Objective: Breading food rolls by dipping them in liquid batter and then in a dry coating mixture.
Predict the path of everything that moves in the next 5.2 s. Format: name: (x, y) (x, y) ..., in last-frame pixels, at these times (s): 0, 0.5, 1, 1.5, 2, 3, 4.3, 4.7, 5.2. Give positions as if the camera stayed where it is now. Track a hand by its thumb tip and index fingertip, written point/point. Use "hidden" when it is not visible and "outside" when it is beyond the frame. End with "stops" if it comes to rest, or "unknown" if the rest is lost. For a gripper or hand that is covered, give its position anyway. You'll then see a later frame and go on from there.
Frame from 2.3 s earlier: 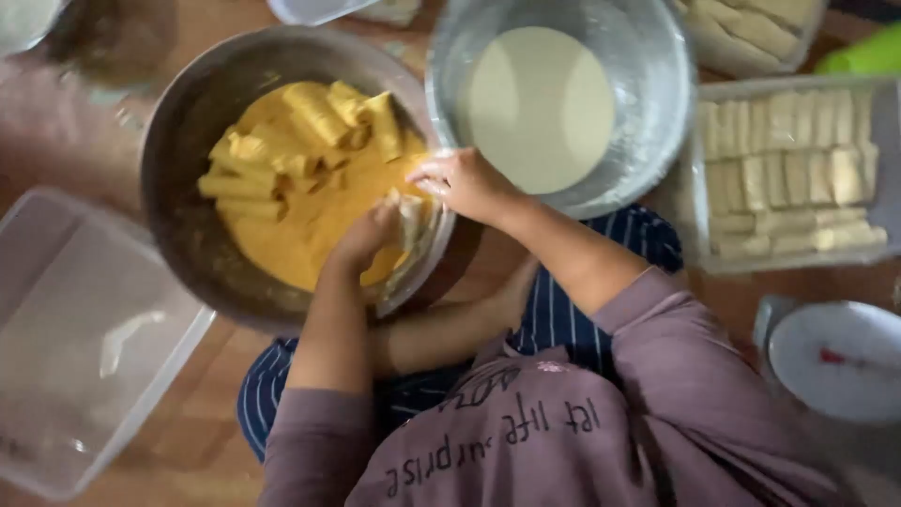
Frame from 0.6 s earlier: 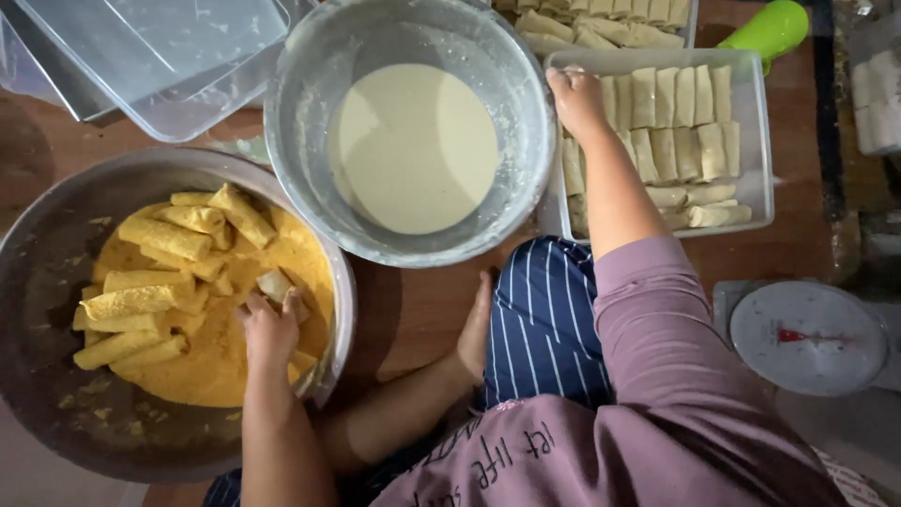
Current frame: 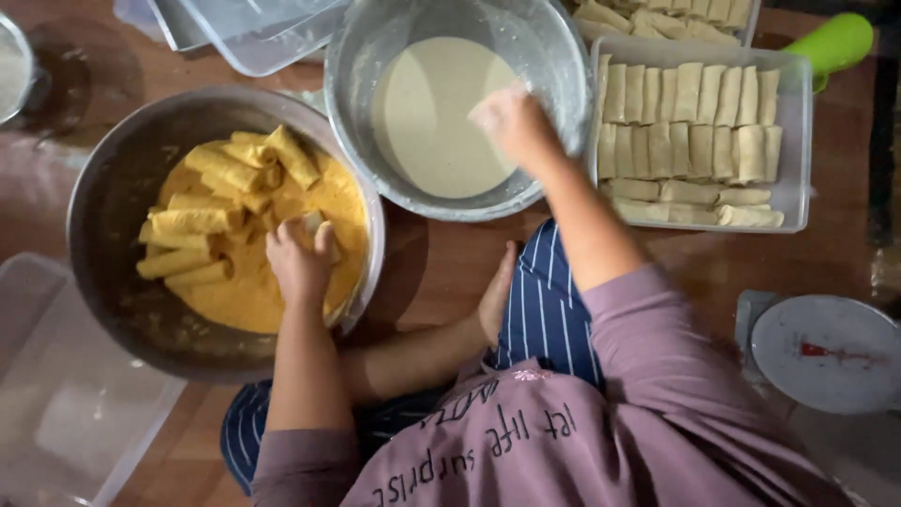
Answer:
brown bowl of yellow crumbs: (225, 235) (212, 227) (218, 222) (187, 245) stops
grey basin of batter: (459, 92) (440, 115) (453, 139) (448, 157) stops
food roll: (315, 230) (299, 248) (299, 248) (299, 248) (280, 263) (207, 189) hidden hidden hidden
food roll: hidden hidden hidden hidden (640, 124) (471, 153) (283, 272) (294, 270) (290, 241)
left hand: (328, 230)/(300, 225) (346, 292)/(338, 261) (344, 300)/(326, 263) (225, 258)/(254, 261) (275, 236)/(290, 254) (216, 234)/(189, 226) (309, 290)/(289, 282) (258, 290)/(251, 272) (302, 272)/(287, 282)
right hand: (484, 116)/(482, 115) (423, 232)/(421, 214) (456, 273)/(443, 254) (612, 126)/(616, 125) (635, 138)/(643, 121) (451, 145)/(445, 137) (335, 207)/(332, 199) (684, 133)/(693, 125) (663, 127)/(684, 118)

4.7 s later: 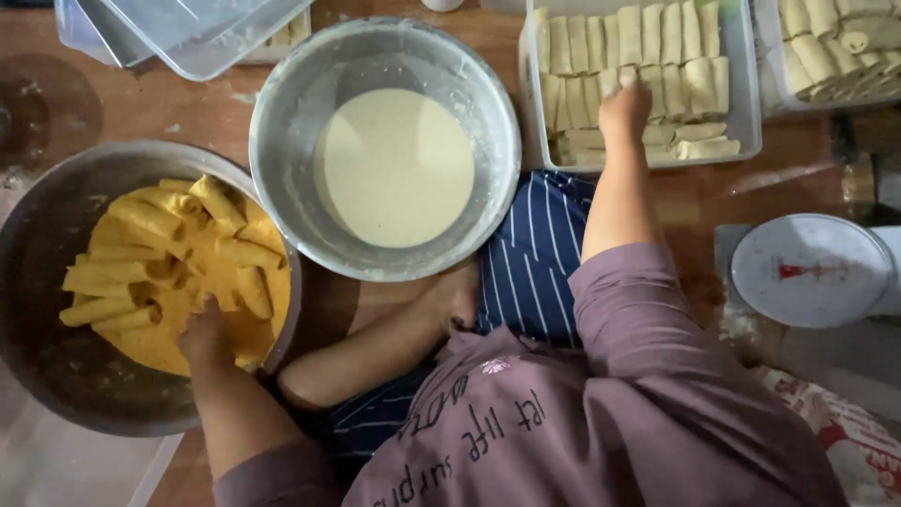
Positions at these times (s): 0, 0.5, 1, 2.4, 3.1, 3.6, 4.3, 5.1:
food roll: (253, 290) (236, 261) (137, 241) (160, 232) stops
food roll: (619, 85) (610, 76) (409, 138) (264, 257) (236, 245) (253, 253) (189, 184) (189, 184)
food roll: hidden hidden hidden hidden hidden (637, 80) (395, 160) (293, 247)
left hand: (218, 315)/(209, 299) (252, 291)/(241, 303) (118, 279)/(131, 264) (266, 275)/(264, 267) (204, 259)/(224, 255) (252, 274)/(243, 264) (268, 276)/(251, 261) (266, 281)/(259, 277)
right hand: (614, 90)/(621, 80) (598, 87)/(616, 74) (408, 159)/(411, 145) (284, 175)/(270, 174) (586, 100)/(602, 101) (629, 84)/(630, 76) (375, 163)/(374, 151) (278, 256)/(259, 247)

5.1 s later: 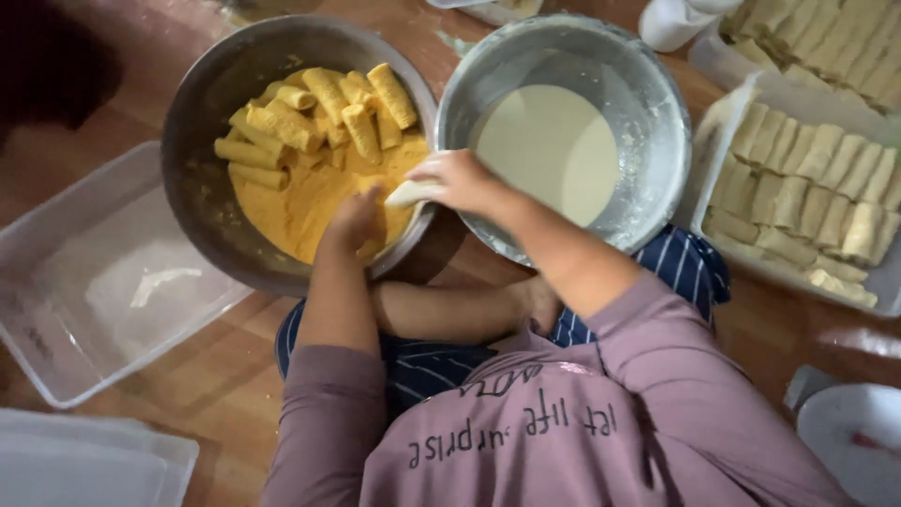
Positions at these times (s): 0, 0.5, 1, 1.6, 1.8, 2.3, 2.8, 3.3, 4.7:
food roll: (412, 192) (367, 202) (381, 183) (315, 116) (341, 91) stops
food roll: hidden hidden (824, 179) (532, 155) (540, 149) (559, 124) (393, 197) (372, 189) (302, 109)
left hand: (382, 210)/(375, 204) (374, 204)/(361, 208) (369, 182)/(373, 175) (318, 156)/(295, 131) (360, 177)/(362, 161) (384, 224)/(361, 220) (369, 194)/(373, 202) (357, 177)/(357, 184) (334, 154)/(299, 126)
right hand: (425, 190)/(413, 175) (761, 131)/(766, 113) (819, 189)/(831, 180) (535, 168)/(535, 153) (534, 142)/(535, 132) (537, 119)/(540, 121) (402, 163)/(395, 161) (847, 180)/(855, 168) (527, 168)/(528, 150)

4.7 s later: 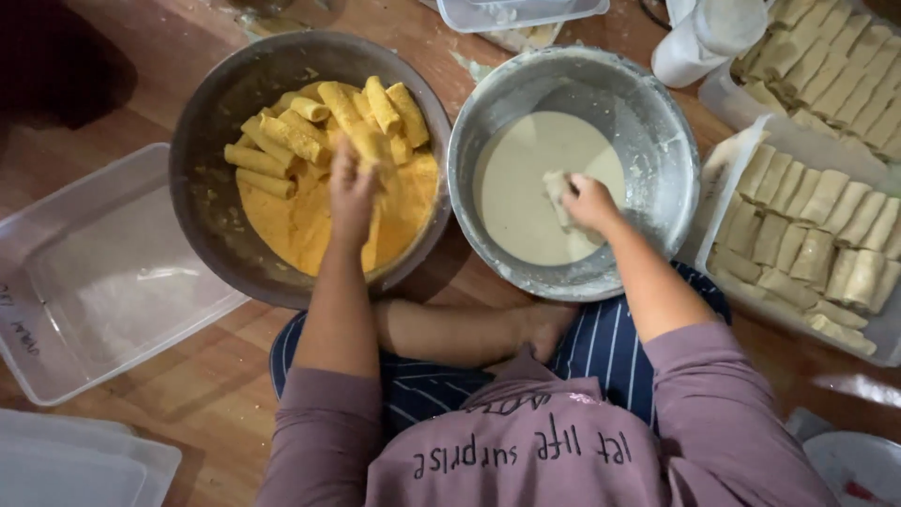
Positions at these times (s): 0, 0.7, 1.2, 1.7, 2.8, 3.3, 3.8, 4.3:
food roll: (349, 120) (354, 98) stops
food roll: (559, 194) (548, 164) (416, 214) (402, 209) (321, 135) hidden hidden hidden
food roll: hidden hidden hidden (889, 267) (559, 199) (575, 185) (420, 205) (395, 214)
left hand: (380, 168)/(349, 137) (400, 242)/(406, 240) (425, 228)/(408, 217) (384, 216)/(372, 224) (334, 170)/(320, 156) (413, 229)/(392, 217) (395, 220)/(391, 237) (398, 208)/(378, 210)
right hand: (561, 200)/(562, 182) (534, 189)/(546, 132) (498, 176)/(499, 170) (863, 271)/(896, 273) (561, 201)/(560, 189) (575, 172)/(566, 178) (437, 201)/(420, 184) (574, 210)/(570, 201)

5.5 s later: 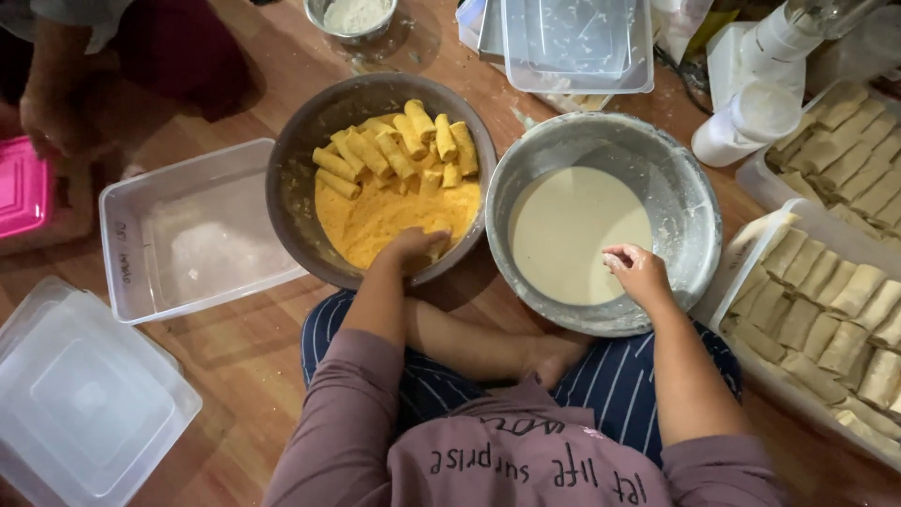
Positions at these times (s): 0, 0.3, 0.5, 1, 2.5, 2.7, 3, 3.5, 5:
grey basin of batter: (604, 224) (604, 224) (604, 224) (604, 224) (604, 224) (604, 224) (604, 224) (604, 224) (633, 182)
food roll: (438, 242) (431, 239) (434, 236) (421, 238) (423, 229) (429, 229) (356, 178) (252, 256) (257, 240)
left hand: (447, 239)/(428, 244) (424, 262)/(413, 220) (444, 242)/(419, 244) (422, 214)/(402, 223) (389, 240)/(398, 233) (427, 246)/(416, 234) (358, 201)/(354, 202) (221, 250)/(239, 256) (399, 239)/(391, 222)
right hand: (607, 260)/(606, 255) (604, 262)/(604, 256) (603, 262)/(602, 256) (599, 266)/(598, 259) (580, 267)/(579, 260) (578, 268)/(577, 262) (582, 268)/(580, 262) (588, 267)/(588, 259) (581, 283)/(579, 267)

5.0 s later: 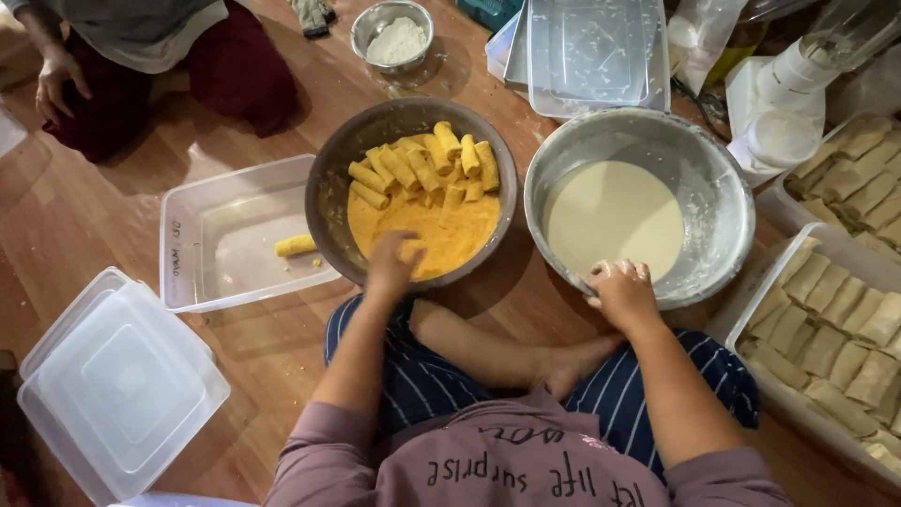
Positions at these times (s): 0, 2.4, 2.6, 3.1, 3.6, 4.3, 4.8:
brown bowl of yellow crumbs: (411, 194) (411, 194) (411, 194) (383, 192) (372, 193) (396, 200) (397, 204)
grey basin of batter: (639, 208) (595, 301) (595, 301) (592, 203) (596, 199) (570, 187) (578, 186)
left hand: (417, 252)/(411, 236) (504, 467)/(492, 432) (518, 389)/(507, 348) (456, 252)/(440, 242) (441, 256)/(439, 241) (430, 292)/(433, 278) (393, 197)/(361, 194)
right hand: (589, 304)/(588, 288) (728, 255)/(742, 239) (631, 233)/(633, 222) (497, 251)/(500, 220) (513, 251)/(515, 219) (492, 229)/(504, 214) (492, 232)/(504, 214)

